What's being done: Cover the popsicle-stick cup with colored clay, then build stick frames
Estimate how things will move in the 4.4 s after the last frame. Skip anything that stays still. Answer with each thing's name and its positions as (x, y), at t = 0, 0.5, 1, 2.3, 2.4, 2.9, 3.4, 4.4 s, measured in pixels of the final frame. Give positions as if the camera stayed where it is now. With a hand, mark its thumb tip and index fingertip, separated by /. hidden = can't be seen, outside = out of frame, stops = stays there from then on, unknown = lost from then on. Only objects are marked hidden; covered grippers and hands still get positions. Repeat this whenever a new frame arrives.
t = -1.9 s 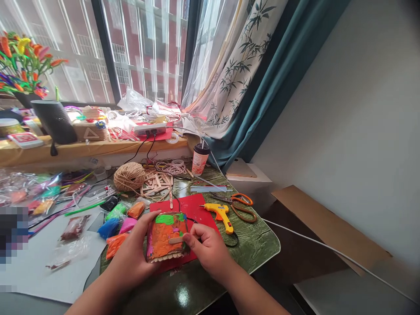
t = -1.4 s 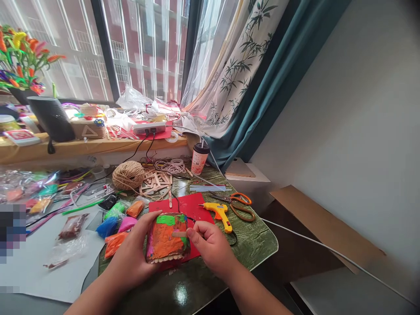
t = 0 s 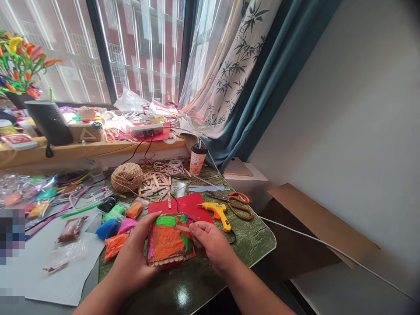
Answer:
clay-covered popsicle-stick cup: (169, 240) (167, 241) (164, 234) (161, 235) (161, 235) (161, 231) (157, 230) (154, 230)
wooden popsicle stick: (184, 229) (181, 229) (179, 230) (175, 238) (175, 238) (179, 235) (166, 229) (170, 234)
left hand: (169, 251)/(159, 214) (166, 254)/(154, 215) (160, 244)/(150, 211) (158, 244)/(149, 212) (158, 244)/(149, 212) (156, 238)/(145, 209) (154, 238)/(146, 207) (151, 238)/(143, 207)
right hand: (190, 222)/(198, 237) (183, 224)/(196, 238) (183, 222)/(197, 235) (178, 231)/(194, 243) (178, 231)/(194, 244) (183, 226)/(199, 241) (168, 221)/(185, 236) (171, 228)/(191, 241)

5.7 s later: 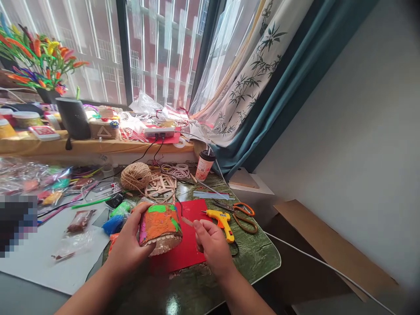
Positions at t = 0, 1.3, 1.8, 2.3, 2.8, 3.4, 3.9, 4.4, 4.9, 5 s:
clay-covered popsicle-stick cup: (160, 228) (164, 235) (166, 237) (165, 236) (166, 238) (170, 249) (171, 250) (171, 250) (170, 246) (171, 244)
wooden popsicle stick: (188, 222) (160, 251) (169, 245) (165, 252) (169, 244) (177, 235) (175, 231) (174, 235) (173, 231) (181, 224)
left hand: (156, 233)/(150, 205) (164, 245)/(161, 213) (155, 246)/(160, 213) (159, 244)/(160, 212) (159, 247)/(165, 214) (169, 257)/(172, 221) (167, 258)/(173, 223) (166, 258)/(172, 222) (163, 253)/(171, 220) (163, 252)/(170, 218)
right hand: (190, 223)/(198, 241) (167, 249)/(182, 259) (180, 243)/(187, 256) (175, 251)/(183, 261) (172, 240)/(191, 253) (179, 229)/(196, 241) (176, 227)/(195, 238) (176, 231)/(194, 242) (178, 229)/(195, 245) (184, 223)/(199, 241)

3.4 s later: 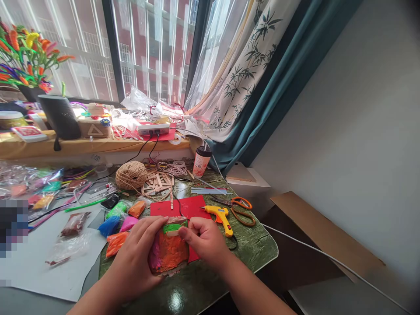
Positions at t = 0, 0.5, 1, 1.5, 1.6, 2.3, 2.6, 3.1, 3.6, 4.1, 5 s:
wooden popsicle stick: (175, 234) (173, 229) (172, 234) (171, 230) (179, 222) (173, 229) stops
right hand: (177, 228)/(195, 238) (173, 226)/(193, 236) (174, 229)/(192, 239) (176, 227)/(193, 242) (182, 221)/(198, 238) (175, 226)/(193, 237) stops

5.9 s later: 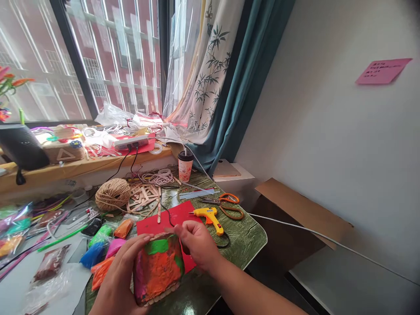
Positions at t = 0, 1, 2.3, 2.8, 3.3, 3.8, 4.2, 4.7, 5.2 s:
clay-covered popsicle-stick cup: (157, 268) (143, 244) (145, 259) (153, 250) (149, 243) (165, 248) (160, 249) (163, 250) (165, 257)
wooden popsicle stick: (171, 230) (175, 218) (169, 259) (177, 220) (180, 214) (178, 216) (180, 215) (191, 214) (187, 217)
bag of blue clay: (93, 255) (93, 255) (93, 255) (93, 255) (93, 255) (93, 255) (93, 255) (93, 255) (97, 239)
left hand: (157, 280)/(146, 239) (130, 245)/(126, 223) (121, 241)/(141, 221) (157, 287)/(140, 232) (137, 240)/(138, 221) (160, 283)/(150, 226) (152, 280)/(142, 222) (98, 250)/(91, 239) (108, 236)/(102, 225)
right hand: (175, 225)/(187, 239) (149, 266)/(168, 235) (151, 298)/(168, 255) (158, 242)/(165, 234) (151, 264)/(170, 222) (166, 239)/(173, 228) (175, 234)/(179, 232) (183, 225)/(184, 226) (184, 225)/(176, 227)

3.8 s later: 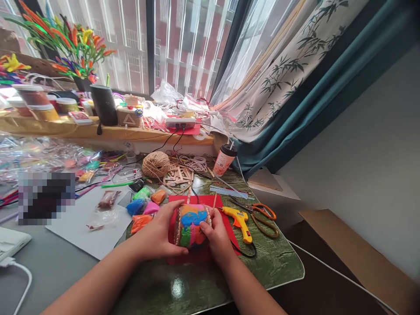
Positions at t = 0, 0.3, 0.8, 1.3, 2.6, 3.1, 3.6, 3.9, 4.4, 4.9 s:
clay-covered popsicle-stick cup: (194, 226) (190, 225) (191, 227) (192, 234) (192, 211) stops
wooden popsicle stick: (214, 203) (215, 203) (225, 207) (220, 208) (218, 209) (218, 211) (213, 209) (215, 205) (216, 209) (210, 212)
bag of blue clay: (136, 207) (136, 207) (135, 205) (142, 194) (171, 219) (169, 207) (160, 204) (161, 207) (131, 191) (128, 194)
left hand: (184, 252)/(184, 202) (181, 247)/(178, 195) (139, 202)/(135, 192) (150, 195)/(145, 184) (173, 219)/(176, 202) (167, 214)/(171, 195) (164, 206)/(165, 192) (166, 213)/(167, 194) (136, 189)/(133, 181) (151, 197)/(144, 189)
right hand: (200, 220)/(205, 212) (208, 218)/(209, 218) (215, 213)/(214, 215) (217, 214)/(206, 212) (206, 215)/(212, 223) (217, 214)/(205, 215) (220, 211)/(211, 217) (221, 212)/(213, 214) (220, 214)/(214, 213) (215, 217)/(209, 217)

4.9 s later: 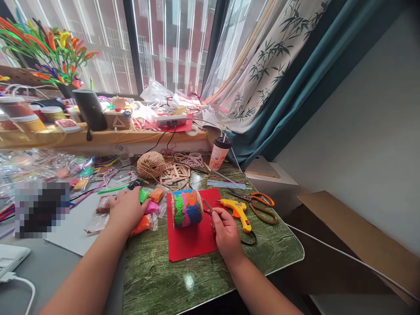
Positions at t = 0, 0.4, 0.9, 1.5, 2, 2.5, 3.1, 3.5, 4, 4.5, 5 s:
clay-covered popsicle-stick cup: (187, 209) (187, 209) (187, 209) (187, 209) (187, 209) (187, 209) (188, 208) (191, 210) (181, 209) (184, 215) (187, 221)
wooden popsicle stick: (208, 207) (199, 212) (186, 222) (183, 229) (182, 231) (189, 238) (208, 203) (210, 203) (210, 204) (198, 206) (207, 211)
bag of green clay: (143, 196) (151, 202) (164, 224) (169, 228) (171, 228) (178, 231) (137, 204) stops
left hand: (149, 199)/(142, 192) (157, 202)/(157, 190) (173, 236)/(176, 209) (176, 240)/(183, 214) (174, 234)/(185, 216) (174, 234)/(190, 223) (173, 205)/(173, 207) (185, 219)/(177, 209) (180, 222)/(166, 186) (182, 234)/(169, 189) (179, 243)/(172, 192)
right hand: (213, 211)/(207, 212) (206, 221)/(198, 216) (193, 229)/(182, 228) (188, 233)/(181, 247) (186, 231)/(182, 239) (193, 238)/(190, 246) (212, 207)/(206, 206) (213, 207)/(205, 207) (216, 208)/(207, 201) (212, 219)/(202, 201) (231, 223)/(218, 206)

